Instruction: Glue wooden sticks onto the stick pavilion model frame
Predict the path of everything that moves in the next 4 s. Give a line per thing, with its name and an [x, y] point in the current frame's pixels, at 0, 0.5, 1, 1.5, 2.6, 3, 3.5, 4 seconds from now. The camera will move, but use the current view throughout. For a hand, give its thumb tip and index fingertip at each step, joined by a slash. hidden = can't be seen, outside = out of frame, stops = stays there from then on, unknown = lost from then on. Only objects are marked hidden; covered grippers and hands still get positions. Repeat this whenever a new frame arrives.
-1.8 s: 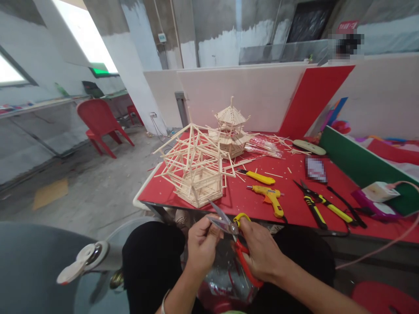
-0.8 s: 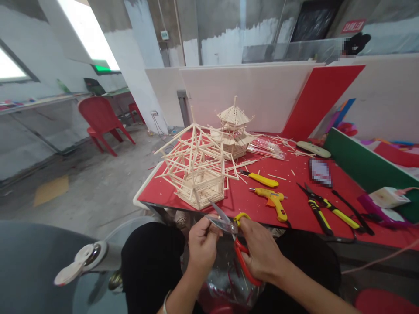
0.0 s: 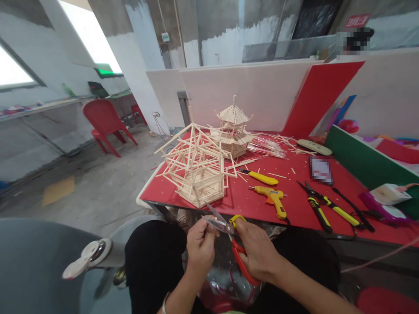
red and yellow scissors: [231, 229] [234, 235] [295, 166] [286, 171] stops
thin wooden stick: [209, 226] [211, 225] [221, 221] [224, 204] [214, 190] [213, 186] [210, 184] [210, 184]
left hand: [215, 222]/[220, 231] [216, 222]/[219, 236] [214, 207]/[214, 207] [206, 197]/[203, 200] [200, 192]/[200, 191] [199, 191]/[198, 190] stops
right hand: [238, 249]/[235, 237] [241, 251]/[237, 241] [283, 176]/[293, 182] [244, 211]/[241, 208] [222, 186]/[219, 187] [220, 182]/[215, 184] [217, 181]/[212, 183] [217, 180]/[211, 183]

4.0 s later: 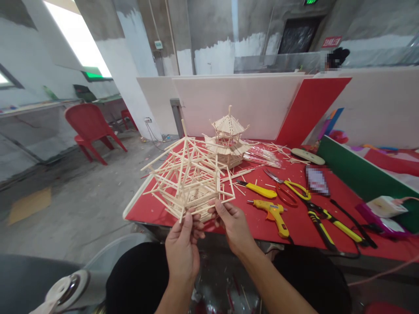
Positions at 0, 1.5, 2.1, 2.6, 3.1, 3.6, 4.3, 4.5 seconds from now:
thin wooden stick: [208, 206] [252, 235] [250, 252] [240, 223] [229, 253] [223, 274] [226, 259] [234, 263]
yellow utility knife: [257, 188] [257, 188] [257, 188] [255, 185] [265, 228] [254, 242] [260, 252] [275, 256]
left hand: [194, 214]/[195, 214] [245, 219]/[247, 222] [259, 219]/[256, 216] [251, 214]/[249, 212] [237, 224]/[236, 219] [231, 240]/[226, 237] [240, 251]/[236, 246] [250, 260]/[247, 260]
right hand: [217, 202]/[209, 204] [254, 218]/[254, 232] [247, 233]/[254, 248] [263, 190]/[260, 184] [268, 238]/[265, 222] [254, 254]/[252, 235] [266, 260]/[260, 237] [274, 263]/[271, 244]

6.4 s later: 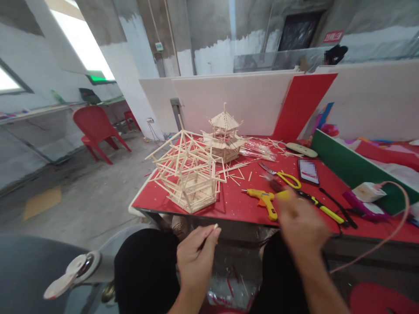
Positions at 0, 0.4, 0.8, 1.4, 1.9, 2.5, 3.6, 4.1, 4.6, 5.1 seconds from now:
thin wooden stick: [207, 237] [206, 219] [201, 212] [203, 194] [202, 194] [204, 194] [204, 197] [202, 193] stops
yellow utility knife: [280, 192] [257, 176] stops
left hand: [220, 231]/[221, 230] [216, 213]/[220, 204] [209, 211]/[215, 201] [199, 197]/[205, 204] [198, 194]/[203, 201] [199, 195]/[202, 200] [196, 197]/[202, 205] [196, 194]/[199, 201] stops
right hand: [283, 206]/[290, 191] [248, 175]/[253, 174] [212, 205]/[207, 207] [217, 188]/[214, 188] [217, 188]/[215, 189] [219, 188]/[216, 189] [218, 193]/[217, 196] [218, 188]/[214, 195] stops

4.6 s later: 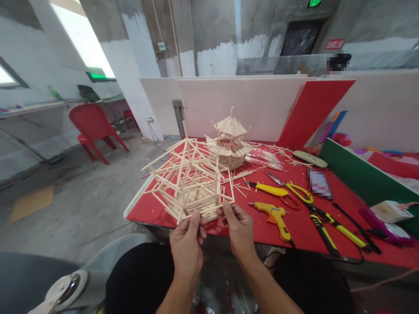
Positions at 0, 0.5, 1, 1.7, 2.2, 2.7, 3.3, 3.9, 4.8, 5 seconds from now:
yellow hot glue gun: [274, 213] [274, 213] [274, 213] [274, 213] [274, 211] [276, 202] [212, 203] [210, 203] [212, 202] [241, 198]
right hand: [226, 204]/[219, 212] [225, 204]/[219, 211] [225, 205]/[219, 214] [225, 205]/[218, 213] [269, 215]/[275, 212] [276, 218]/[278, 207] [218, 215]/[224, 202] [218, 216]/[221, 203] [222, 214]/[225, 204] [240, 211]/[249, 206]

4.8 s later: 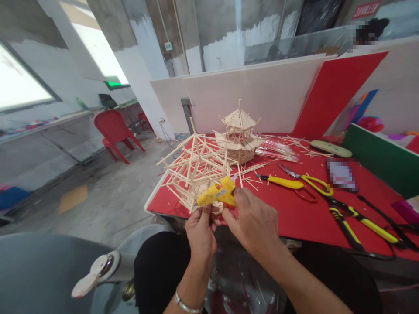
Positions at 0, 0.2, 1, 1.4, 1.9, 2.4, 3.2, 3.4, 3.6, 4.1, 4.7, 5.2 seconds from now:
yellow hot glue gun: [221, 192] [249, 188] [286, 188] [285, 188] [285, 188] [286, 188] [268, 210] stops
right hand: [231, 204]/[234, 194] [249, 201]/[258, 196] [286, 201]/[297, 203] [285, 200]/[297, 199] [286, 200]/[296, 199] [286, 203]/[297, 202] [253, 210]/[252, 208] [228, 207]/[224, 205] [222, 204]/[219, 203] stops

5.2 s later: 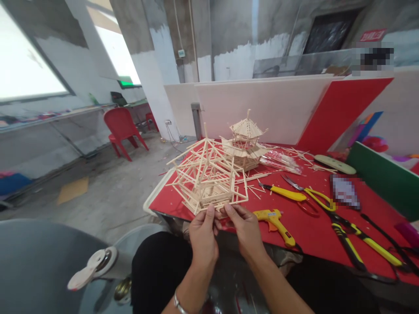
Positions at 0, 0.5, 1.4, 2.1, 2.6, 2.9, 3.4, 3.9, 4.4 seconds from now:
left hand: [215, 206]/[217, 215] [215, 207]/[218, 215] [216, 205]/[218, 214] [217, 208]/[218, 212] [218, 209]/[218, 211] [218, 209]/[218, 211] [219, 210]/[219, 212] [222, 219]/[220, 215] [221, 231]/[223, 240]
right hand: [226, 205]/[223, 208] [226, 205]/[222, 208] [226, 203]/[223, 208] [226, 205]/[222, 209] [226, 205]/[222, 209] [226, 205]/[222, 208] [226, 205]/[221, 208] [224, 209]/[221, 209] [266, 226]/[266, 215]

